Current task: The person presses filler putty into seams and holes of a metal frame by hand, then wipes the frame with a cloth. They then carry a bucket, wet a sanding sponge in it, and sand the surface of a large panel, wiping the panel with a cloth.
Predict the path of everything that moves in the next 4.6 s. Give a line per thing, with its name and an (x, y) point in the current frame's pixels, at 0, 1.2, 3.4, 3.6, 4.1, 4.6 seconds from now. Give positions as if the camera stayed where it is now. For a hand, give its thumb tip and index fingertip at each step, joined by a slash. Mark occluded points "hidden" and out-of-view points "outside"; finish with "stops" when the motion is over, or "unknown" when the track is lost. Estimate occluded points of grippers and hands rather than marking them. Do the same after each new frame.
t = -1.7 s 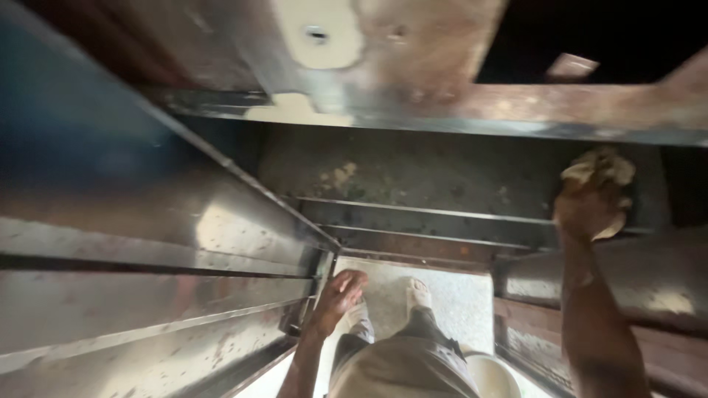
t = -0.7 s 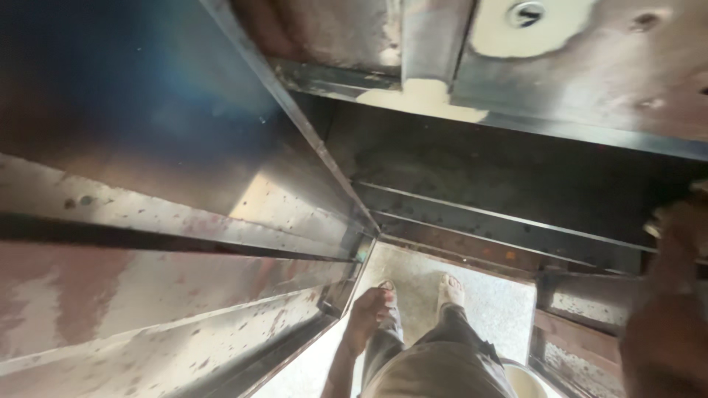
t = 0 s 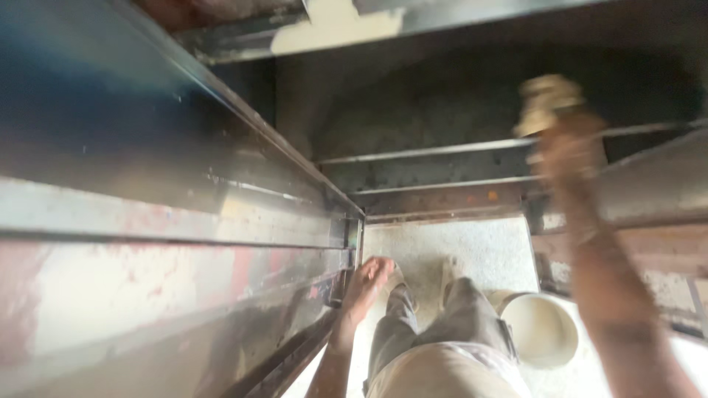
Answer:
beige wiping cloth: (548, 105) (430, 175) (454, 211) (417, 217) (433, 208) (458, 206)
right hand: (549, 129)/(558, 104) (388, 163)/(393, 153) (432, 221)/(429, 212) (376, 226)/(372, 217) (442, 222)/(437, 211) (437, 213)/(443, 208)

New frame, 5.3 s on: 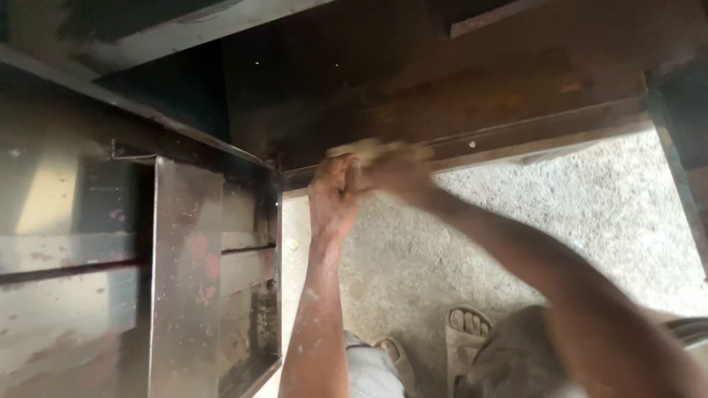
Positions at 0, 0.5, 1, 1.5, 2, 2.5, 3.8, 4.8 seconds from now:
beige wiping cloth: (376, 153) (599, 109) (406, 157) (467, 137) (575, 223) outside outside outside
left hand: (356, 163)/(353, 159) (343, 182)/(337, 169) (347, 181)/(341, 166) (369, 201)/(363, 180) (386, 212)/(379, 191) (411, 330)/(414, 313) unknown
right hand: (372, 181)/(382, 167) (590, 141)/(615, 117) (352, 168)/(359, 158) (467, 153)/(477, 152) (599, 181)/(576, 193) outside unknown

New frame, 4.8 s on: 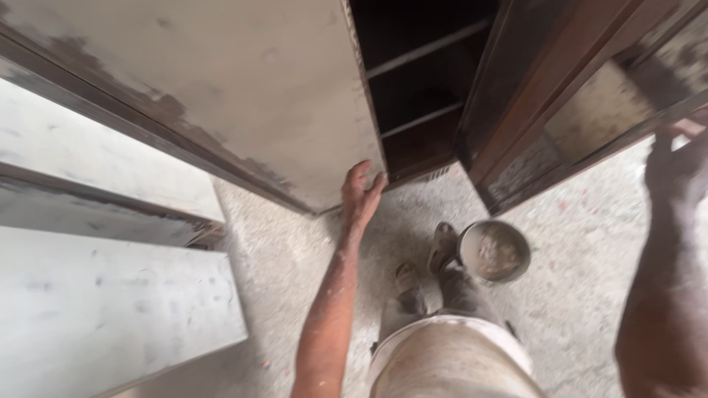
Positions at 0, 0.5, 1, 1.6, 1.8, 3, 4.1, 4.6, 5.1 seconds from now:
beige wiping cloth: (497, 254) (497, 254) (497, 254) (497, 254) (497, 254) (497, 254) (495, 259) (558, 316) outside
stained white bucket: (494, 251) (494, 251) (494, 251) (494, 251) (494, 251) (494, 251) (490, 263) (534, 275) (625, 386)
metal cabinet door with inner tray: (238, 94) (202, 182) (202, 182) (202, 182) (202, 182) (202, 182) (202, 182) (202, 182) hidden
metal cabinet door with handle hole: (586, 94) (566, 97) (371, 72) (351, 86) (351, 86) (351, 86) (351, 86) (351, 86) hidden
greenish metal door handle: hidden hidden (540, 242) (540, 242) (540, 242) (527, 257) (467, 281) (464, 273) (529, 204)
left hand: (384, 171)/(368, 156) (392, 193)/(381, 175) (373, 113)/(361, 106) (440, 227)/(431, 223) (466, 236)/(460, 235) (491, 275)/(490, 277) (470, 290)/(459, 284) (477, 265)/(466, 261) unknown
right hand: (656, 130)/(677, 115) (599, 144)/(597, 139) (514, 260)/(519, 250) (524, 271)/(527, 270) (529, 273)/(531, 274) (517, 266)/(523, 272) (516, 256)/(508, 267) (548, 265)/(522, 268) (669, 377)/(633, 366)

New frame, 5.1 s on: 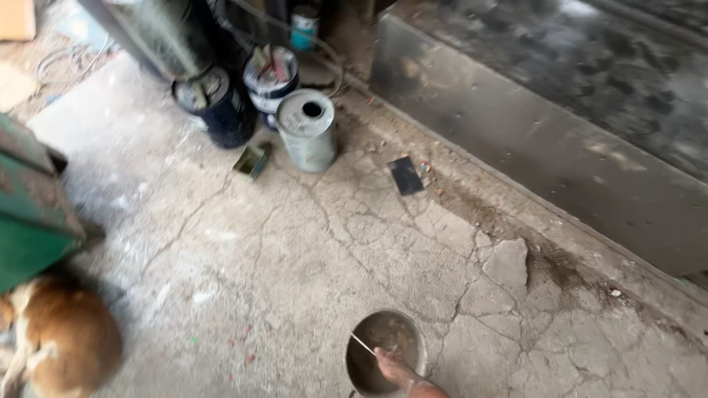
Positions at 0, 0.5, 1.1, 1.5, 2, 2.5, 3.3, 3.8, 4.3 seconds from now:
beige wiping cloth: (389, 337) hidden hidden hidden hidden outside outside outside outside
stained white bucket: (386, 353) (400, 367) (248, 373) (104, 390) outside outside outside outside outside
right hand: (365, 340)/(367, 347) (390, 328)/(395, 349) (178, 381)/(202, 393) outside outside outside outside outside outside

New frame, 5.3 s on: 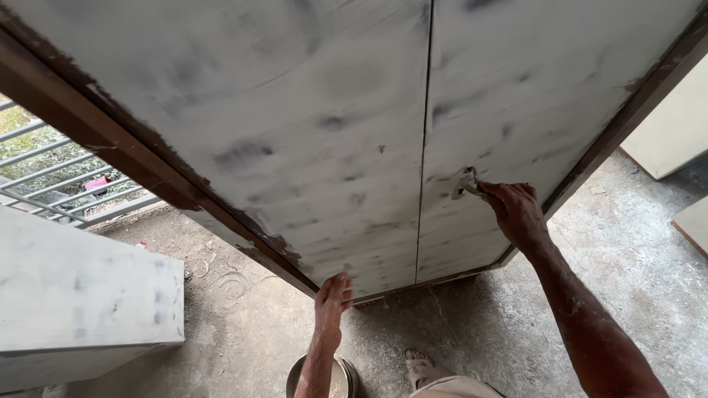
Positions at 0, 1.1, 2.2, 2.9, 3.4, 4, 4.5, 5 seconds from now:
stained white bucket: (323, 379) (323, 379) (323, 379) (323, 379) (323, 379) (323, 379) (323, 379) outside
left hand: (342, 279)/(346, 275) (316, 368)/(321, 361) (146, 308)/(167, 300) (207, 98)/(214, 66) (291, 132)/(265, 110) (262, 186)/(247, 163) (280, 189)/(264, 172) (317, 244)/(333, 228)
right hand: (485, 199)/(481, 188) (416, 201)/(421, 189) (255, 151)/(269, 133) (322, 209)/(327, 217) (315, 263)/(327, 264) (241, 254)/(260, 276) (317, 331)/(332, 346) (324, 380)/(318, 393)

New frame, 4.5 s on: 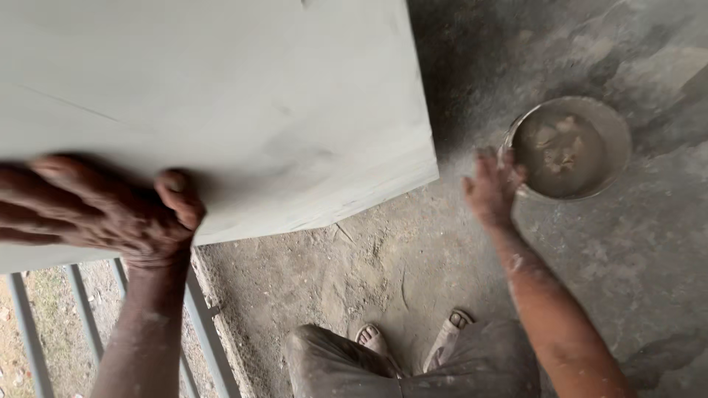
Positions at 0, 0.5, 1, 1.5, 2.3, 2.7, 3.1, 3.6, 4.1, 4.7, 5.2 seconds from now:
beige wiping cloth: (556, 144) (556, 144) (518, 191) (506, 203) (544, 213) (576, 187) (505, 208) (498, 216) (491, 217) (483, 203) (479, 218)
stained white bucket: (568, 148) (551, 153) (529, 194) (519, 219) (511, 234) stops
left hand: (183, 184)/(96, 181) (325, 172)/(294, 150) (370, 186)/(360, 164) (476, 221)/(472, 208) (488, 219)/(492, 193) (503, 182)/(535, 181) (481, 188)/(510, 189) (501, 225)/(494, 199) (498, 223)/(489, 195) (514, 220)/(504, 186) (521, 232)/(516, 190)
right hand: (462, 179)/(478, 146) (521, 169)/(538, 179) (507, 224)/(523, 218) (494, 214)/(508, 213) (568, 206)/(579, 185) (625, 197)/(620, 182) (493, 231)/(493, 209) (488, 210)/(487, 197) (484, 213)/(484, 204) (534, 199)/(537, 192) (526, 201)/(527, 190)

